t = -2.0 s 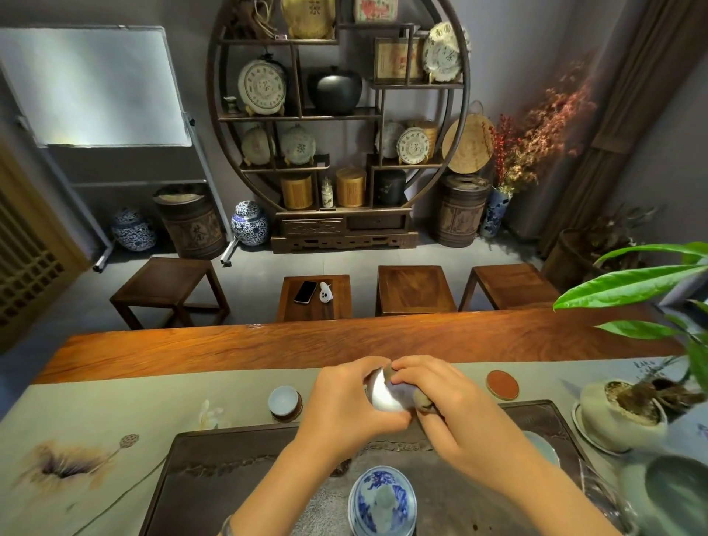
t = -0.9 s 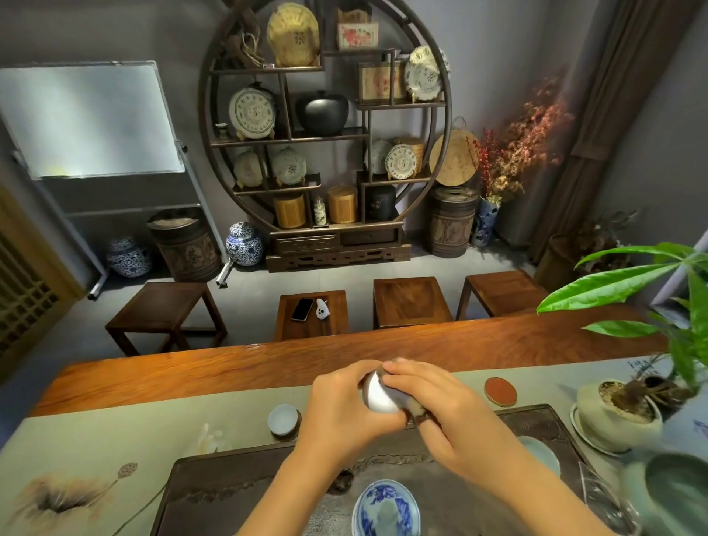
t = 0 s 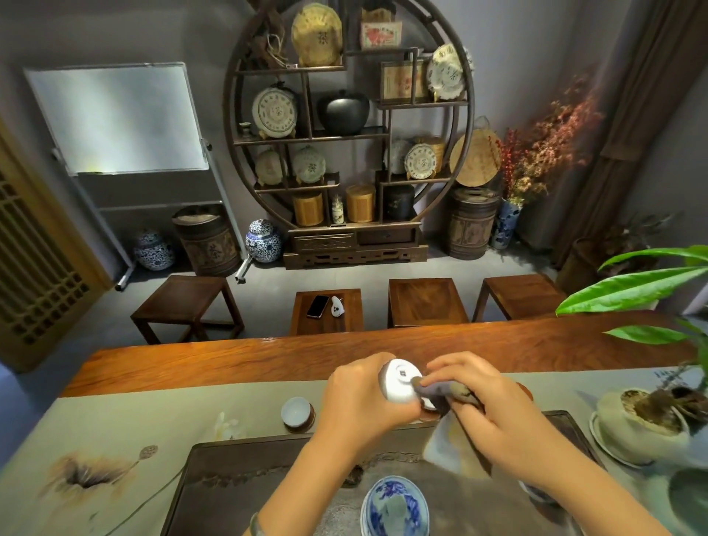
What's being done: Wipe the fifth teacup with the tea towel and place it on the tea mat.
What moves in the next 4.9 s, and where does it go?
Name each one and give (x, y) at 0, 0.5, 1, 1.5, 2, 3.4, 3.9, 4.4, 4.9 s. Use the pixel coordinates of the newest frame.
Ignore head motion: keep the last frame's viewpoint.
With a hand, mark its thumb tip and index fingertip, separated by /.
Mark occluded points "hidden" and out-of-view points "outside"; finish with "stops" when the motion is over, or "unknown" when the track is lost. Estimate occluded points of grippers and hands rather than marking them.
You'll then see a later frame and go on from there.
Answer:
small white teacup: (400, 381) (426, 385) (419, 392) (415, 392) (396, 379) (442, 397) (479, 388) (475, 388) (472, 391)
grey-brown tea towel: (451, 425) (457, 396) (443, 392) (462, 399) (450, 434) (515, 448) (556, 454) (556, 429) (544, 406)
left hand: (423, 398)/(408, 377) (452, 409)/(443, 369) (441, 413)/(438, 381) (435, 416)/(422, 370) (421, 396)/(401, 364) (462, 424)/(448, 384) (499, 401)/(485, 368) (491, 403)/(474, 380) (480, 406)/(468, 382)
right hand: (458, 397)/(419, 384) (457, 380)/(425, 353) (456, 402)/(421, 373) (468, 379)/(436, 367) (453, 409)/(419, 392) (520, 425)/(495, 398) (562, 435)/(541, 404) (559, 420)/(540, 389) (545, 394)/(526, 375)

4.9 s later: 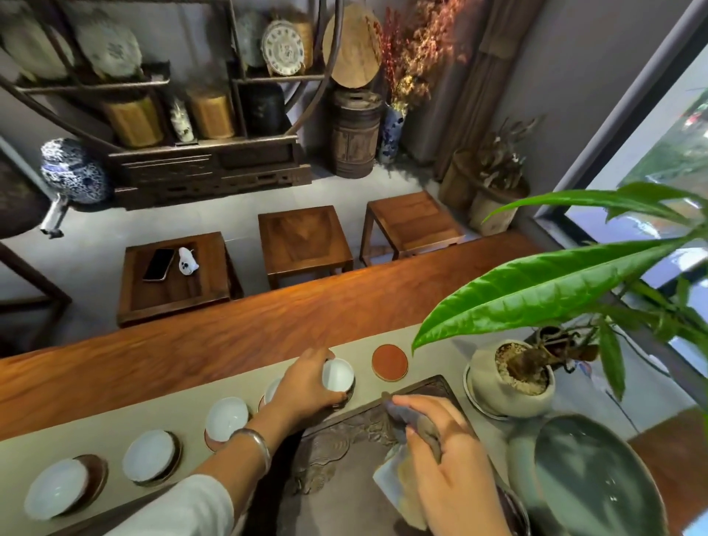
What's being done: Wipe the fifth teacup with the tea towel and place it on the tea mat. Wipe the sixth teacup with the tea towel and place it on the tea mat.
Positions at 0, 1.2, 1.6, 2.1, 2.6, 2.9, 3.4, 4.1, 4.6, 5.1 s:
grey-brown tea towel: (406, 455) outside outside outside outside outside outside outside outside outside
left hand: (347, 395)/(334, 362) outside outside outside outside outside outside outside outside outside
right hand: (409, 427)/(381, 408) outside outside outside outside outside outside outside outside outside

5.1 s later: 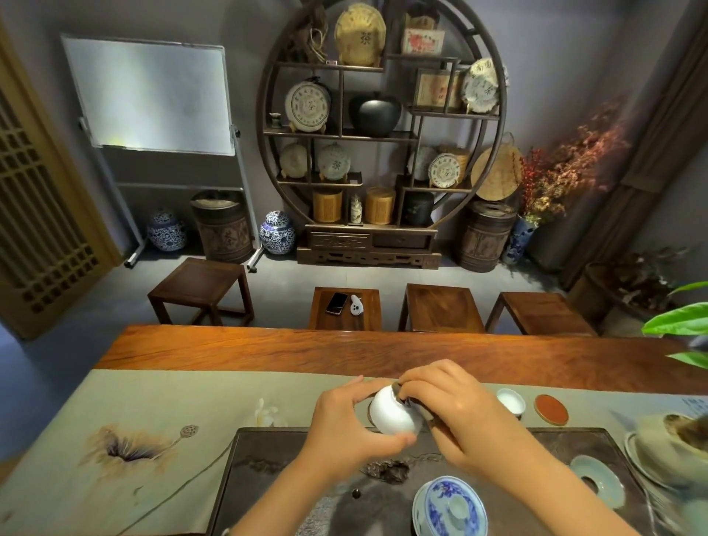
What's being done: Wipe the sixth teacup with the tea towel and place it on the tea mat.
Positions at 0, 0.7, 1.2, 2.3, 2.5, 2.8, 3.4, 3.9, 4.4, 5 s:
small white teacup: (394, 411) (396, 424) (392, 414) (395, 369) (394, 364) (394, 364) (419, 309) (404, 317) (410, 309) (406, 329)
grey-brown tea towel: (416, 404) (439, 446) (409, 413) (438, 379) (421, 372) (452, 373) (484, 339) (452, 366) (445, 334) (446, 370)
left hand: (417, 442)/(416, 386) (413, 450)/(406, 392) (409, 434)/(409, 384) (414, 393)/(406, 351) (421, 381)/(407, 345) (414, 391)/(401, 338) (438, 343)/(411, 275) (426, 340)/(398, 287) (435, 337)/(405, 276) (428, 359)/(405, 297)
right hand: (438, 418)/(403, 403) (440, 413)/(414, 413) (423, 428)/(396, 406) (432, 361)/(415, 347) (421, 364)/(403, 341) (451, 349)/(427, 337) (495, 307)/(467, 286) (451, 320)/(427, 325) (443, 337)/(429, 319) (445, 353)/(427, 342)

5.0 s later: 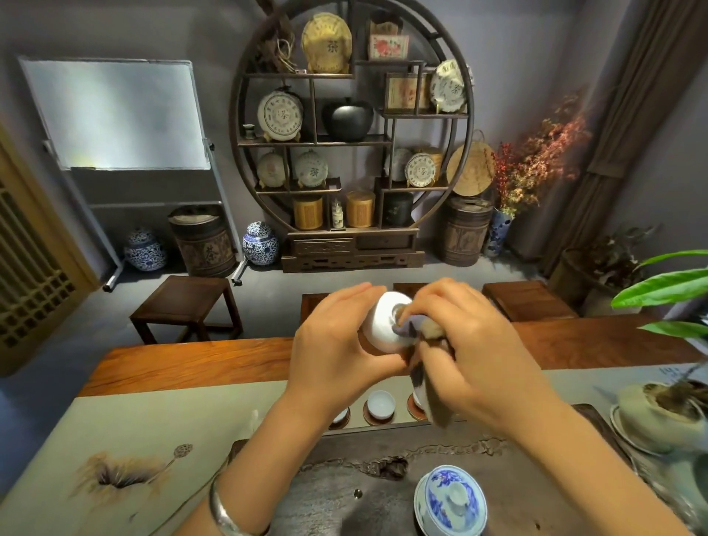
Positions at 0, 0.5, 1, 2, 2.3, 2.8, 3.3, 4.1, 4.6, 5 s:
small white teacup: (389, 322) (388, 333) (379, 318) (391, 341) (410, 355) (454, 411) (505, 438) (593, 391) (543, 378) (544, 385)
grey-brown tea towel: (428, 356) (421, 337) (447, 357) (424, 375) (462, 422) (500, 483) (555, 509) outside (637, 405) (623, 398)
left hand: (412, 348)/(385, 291) (409, 356)/(389, 288) (408, 341)/(382, 293) (417, 364)/(397, 317) (429, 376)/(414, 338) (460, 393)/(468, 406) (492, 419)/(512, 412) (622, 411)/(589, 377) (559, 392)/(539, 366) (556, 393)/(540, 383)
right hand: (426, 339)/(409, 331) (422, 323)/(390, 302) (453, 334)/(427, 313) (436, 355)/(412, 316) (474, 399)/(443, 364) (513, 456)/(488, 411) (567, 479)/(541, 432) (699, 422)/(674, 394) (629, 398)/(612, 372) (617, 390)/(603, 369)

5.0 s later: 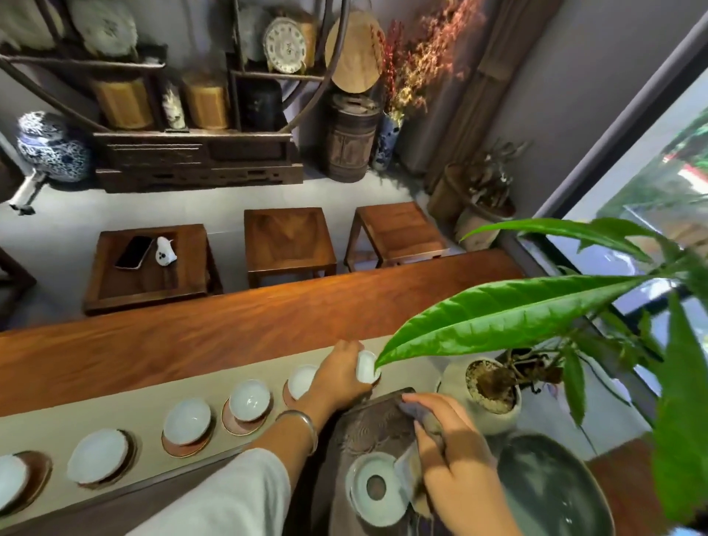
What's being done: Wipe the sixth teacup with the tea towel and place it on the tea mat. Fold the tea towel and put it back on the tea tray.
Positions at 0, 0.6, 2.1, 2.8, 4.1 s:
grey-brown tea towel: (418, 451) (429, 471) outside outside outside
left hand: (376, 379)/(363, 364) (370, 384)/(361, 344) unknown
right hand: (419, 423)/(397, 408) (436, 440)/(414, 416) outside outside outside

